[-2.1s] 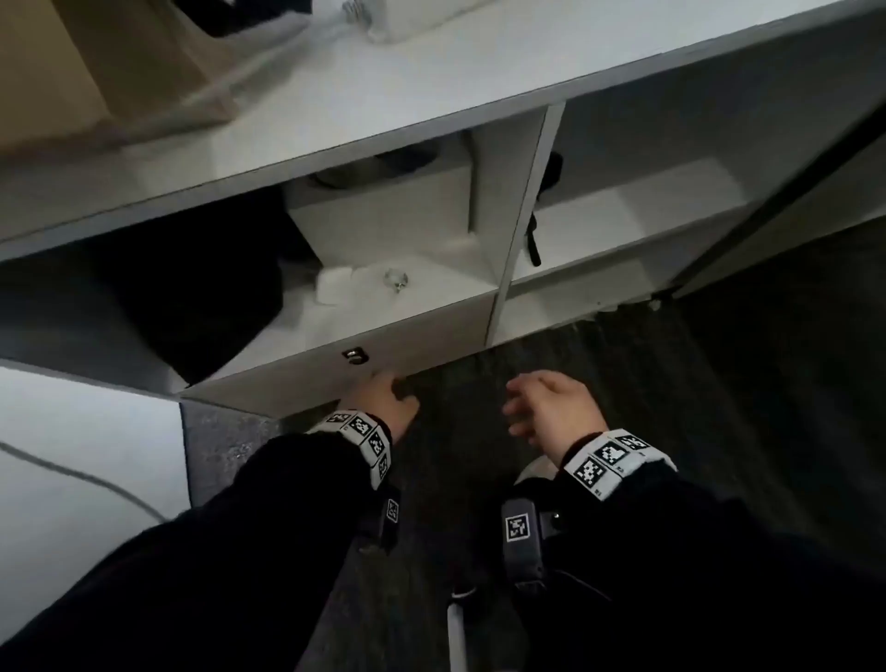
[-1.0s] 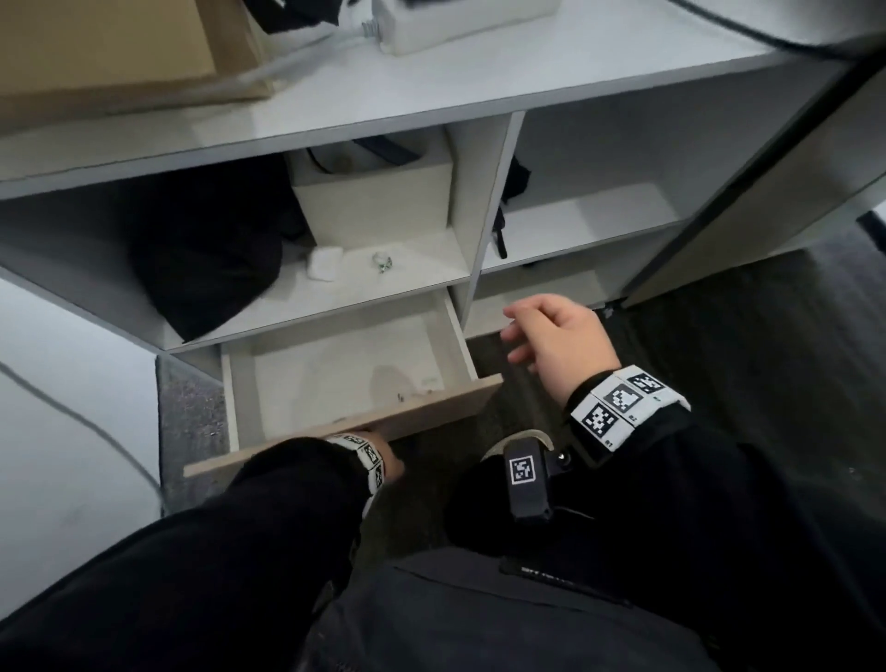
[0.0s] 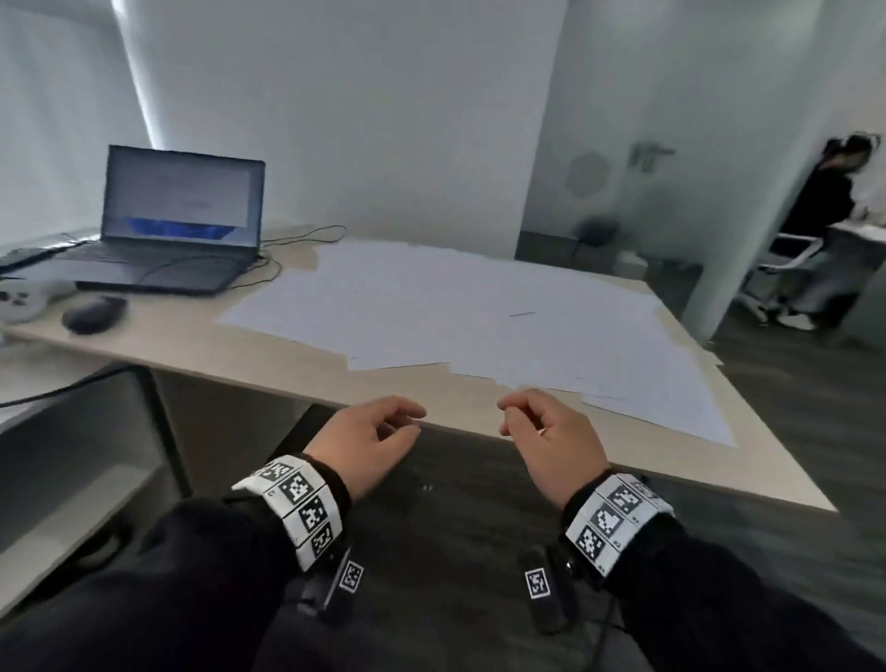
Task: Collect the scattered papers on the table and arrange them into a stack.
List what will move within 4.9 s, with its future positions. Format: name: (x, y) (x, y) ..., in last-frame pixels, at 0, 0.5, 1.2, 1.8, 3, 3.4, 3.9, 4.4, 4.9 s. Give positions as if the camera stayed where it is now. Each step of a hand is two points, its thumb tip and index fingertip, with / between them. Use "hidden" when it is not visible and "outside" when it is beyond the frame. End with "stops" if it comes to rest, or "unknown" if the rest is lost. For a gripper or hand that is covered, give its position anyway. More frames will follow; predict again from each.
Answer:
stack of white paper sheets: hidden hidden (648, 369) (657, 369) (660, 393) (713, 433) (696, 437) (698, 432) (675, 409)
left hand: (417, 429)/(429, 420) (537, 292)/(549, 285) (596, 376)/(585, 352) (612, 383)/(596, 349) (600, 380)/(591, 350) (607, 387)/(602, 359) (621, 406)/(641, 376) (624, 411)/(631, 377) (616, 403)/(619, 365)
right hand: (509, 408)/(495, 408) (580, 305)/(567, 312) (714, 376)/(709, 380) (715, 369)/(717, 376) (705, 388)/(702, 383) (767, 421)/(764, 425) (741, 423)/(736, 429) (750, 416)/(746, 418) (716, 408)/(718, 400)

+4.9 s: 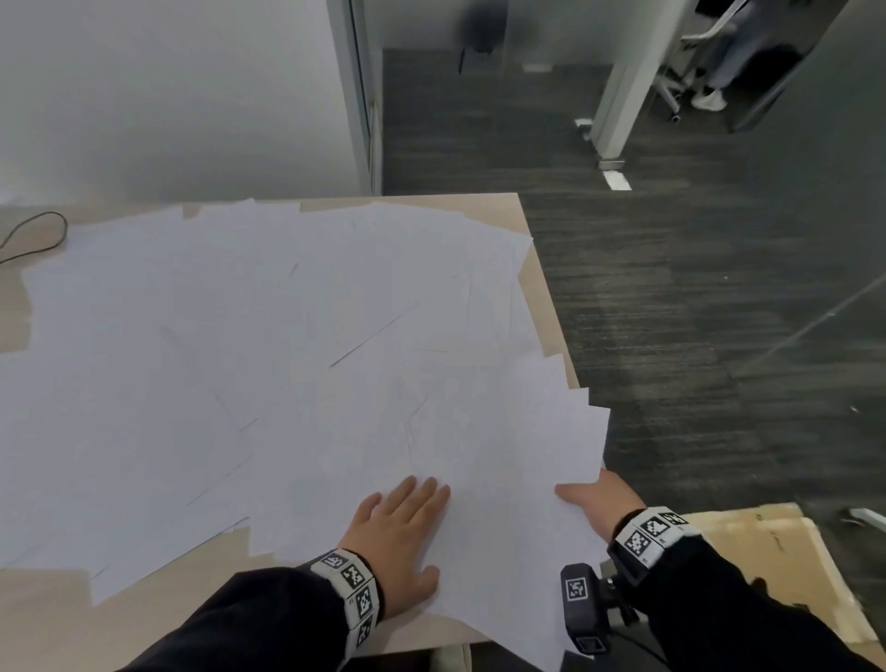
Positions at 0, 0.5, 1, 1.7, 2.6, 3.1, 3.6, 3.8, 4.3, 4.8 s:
stack of white paper sheets: (515, 499) (532, 504) (547, 488) (523, 388) (496, 345) (502, 375) (507, 410) (508, 399) (510, 397) (605, 449)
left hand: (436, 560)/(445, 477) (424, 553)/(424, 473) (421, 551)/(420, 472) (459, 402)/(436, 378) (431, 388)/(427, 358) (437, 403)/(436, 374) (429, 408)/(436, 403) (437, 412)/(440, 388) (448, 409)/(452, 405) (397, 522)/(367, 447)
right hand: (559, 489)/(560, 482) (582, 509)/(583, 503) (600, 477)/(595, 469) (585, 416)/(582, 407) (545, 409)/(532, 377) (552, 414)/(544, 391) (557, 416)/(549, 416) (564, 434)/(549, 415) (572, 411)/(560, 401) (668, 471)/(660, 463)

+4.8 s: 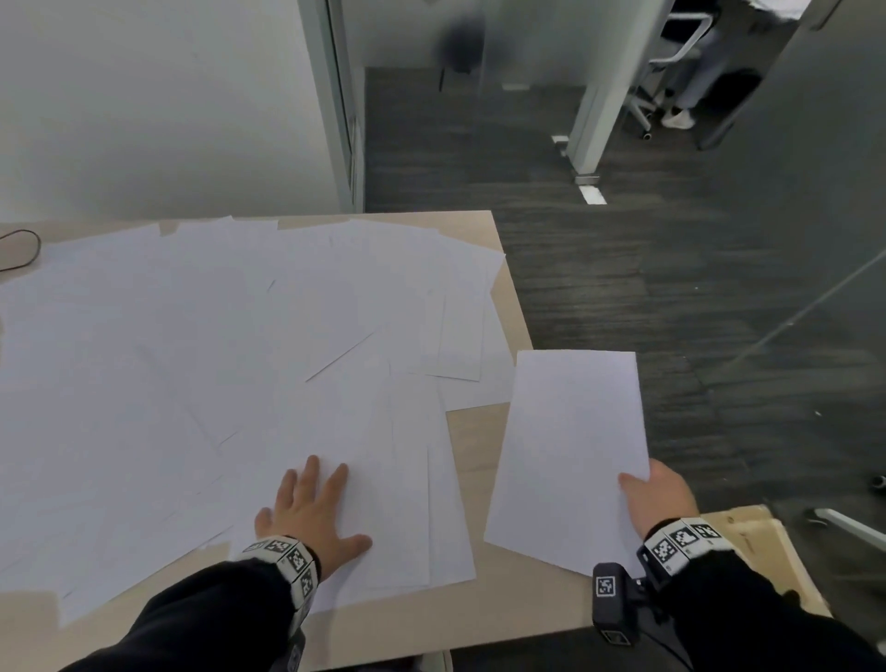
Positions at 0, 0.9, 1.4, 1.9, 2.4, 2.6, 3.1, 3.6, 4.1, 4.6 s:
stack of white paper sheets: (570, 457) (514, 495) (493, 518) (462, 513) (470, 513) (465, 514) (495, 497) (516, 508) (485, 513) (517, 517)
left hand: (370, 534)/(341, 460) (363, 566)/(334, 495) (365, 579)/(340, 498) (358, 544)/(328, 477) (364, 534)/(334, 470) (389, 580)/(379, 498) (375, 547)/(358, 482) (380, 478)/(356, 475) (363, 455)/(365, 461) (443, 471)/(436, 477)
right hand: (628, 477)/(622, 470) (555, 516)/(546, 506) (534, 529)/(529, 524) (516, 498)/(514, 499) (530, 505)/(526, 503) (520, 502)/(517, 500) (563, 499)/(559, 492) (595, 519)/(592, 509) (585, 522)/(577, 504) (572, 513)/(563, 494)

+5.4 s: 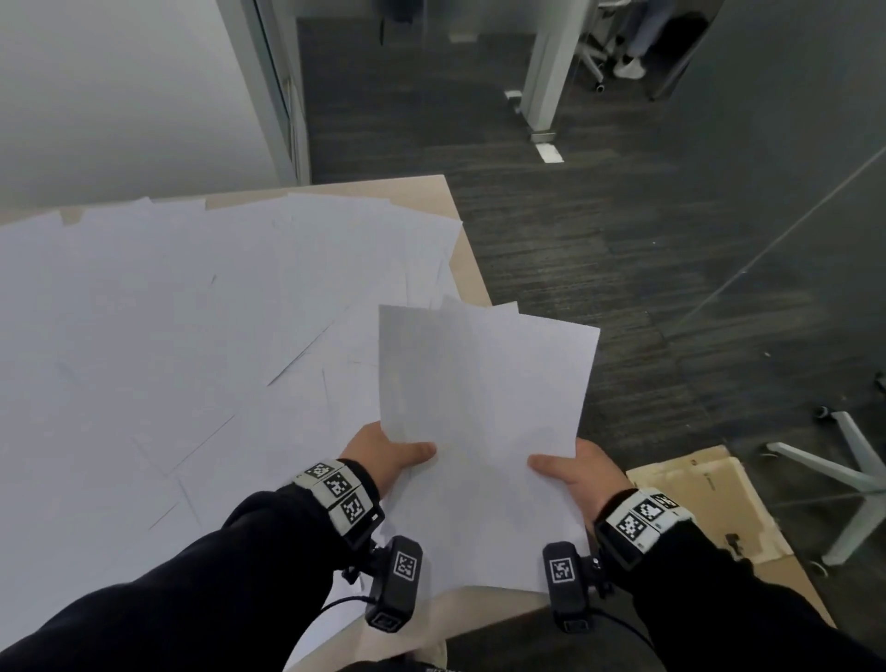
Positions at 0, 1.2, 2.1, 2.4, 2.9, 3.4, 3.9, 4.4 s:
stack of white paper sheets: (480, 446) (506, 478) (480, 491) stops
stack of white paper sheets: hidden hidden (337, 513) (337, 513) (311, 523) (311, 513) (309, 521) (308, 533)
left hand: (436, 444)/(427, 436) (422, 480)/(419, 474) (259, 561)/(228, 489) (168, 596)/(131, 508) (105, 636)/(102, 524) (58, 630)/(48, 518) (73, 619)/(69, 507) (94, 546)/(60, 482)
right hand: (526, 462)/(522, 448) (573, 483)/(560, 454) (464, 460)/(461, 444) (355, 479)/(370, 452) (318, 496)/(360, 462) (300, 516)/(334, 506) (297, 513)/(317, 500) (307, 516)/(334, 506)

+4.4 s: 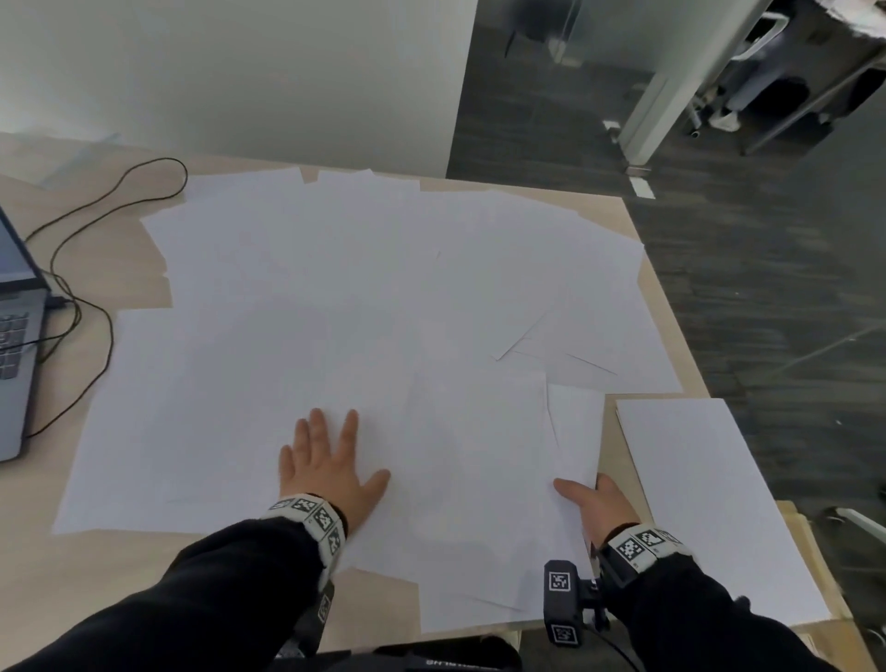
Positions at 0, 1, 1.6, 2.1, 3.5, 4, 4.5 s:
stack of white paper sheets: (505, 499) (498, 507) (569, 492) (530, 432) (504, 369) (509, 384) (522, 384)
left hand: (386, 470)/(353, 409) (406, 513)/(412, 437) (401, 486)/(395, 421) (477, 382)/(462, 391) (451, 362)/(448, 326) (471, 394)/(466, 360) (523, 383)/(508, 375)
right hand: (554, 481)/(567, 478) (553, 487)/(556, 478) (642, 487)/(644, 477) (613, 444)/(610, 431) (563, 391)/(561, 368) (560, 409)/(562, 381) (595, 381)/(569, 367)

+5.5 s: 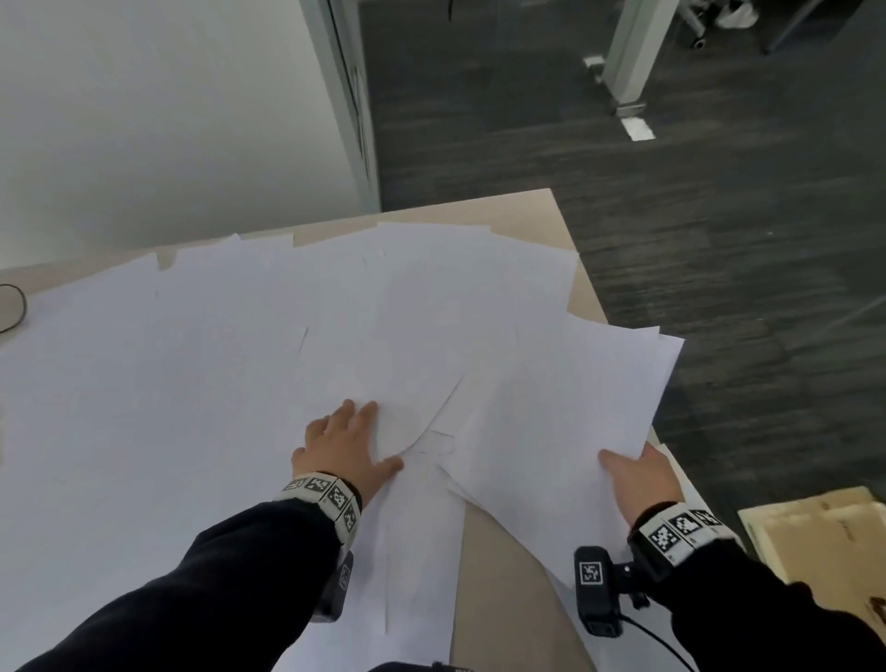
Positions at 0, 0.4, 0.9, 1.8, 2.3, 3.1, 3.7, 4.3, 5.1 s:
stack of white paper sheets: (561, 436) (575, 420) (512, 451) (532, 437) (559, 421) (457, 469) (407, 494) (385, 495) (410, 485)
left hand: (399, 456)/(369, 401) (341, 399)/(342, 402) (418, 513)/(416, 522) (313, 574)/(260, 485) (308, 565)/(269, 495) (302, 513)/(289, 512) (364, 609)/(340, 518) (219, 641)/(133, 577) (169, 624)/(166, 609)
right hand: (606, 454)/(603, 446) (602, 448)/(609, 438) (533, 424)/(532, 460) (569, 464)/(574, 457) (587, 456)/(595, 459) (500, 472)/(497, 467) (438, 494)/(440, 491) (425, 480)/(424, 474) (448, 478)/(447, 476)

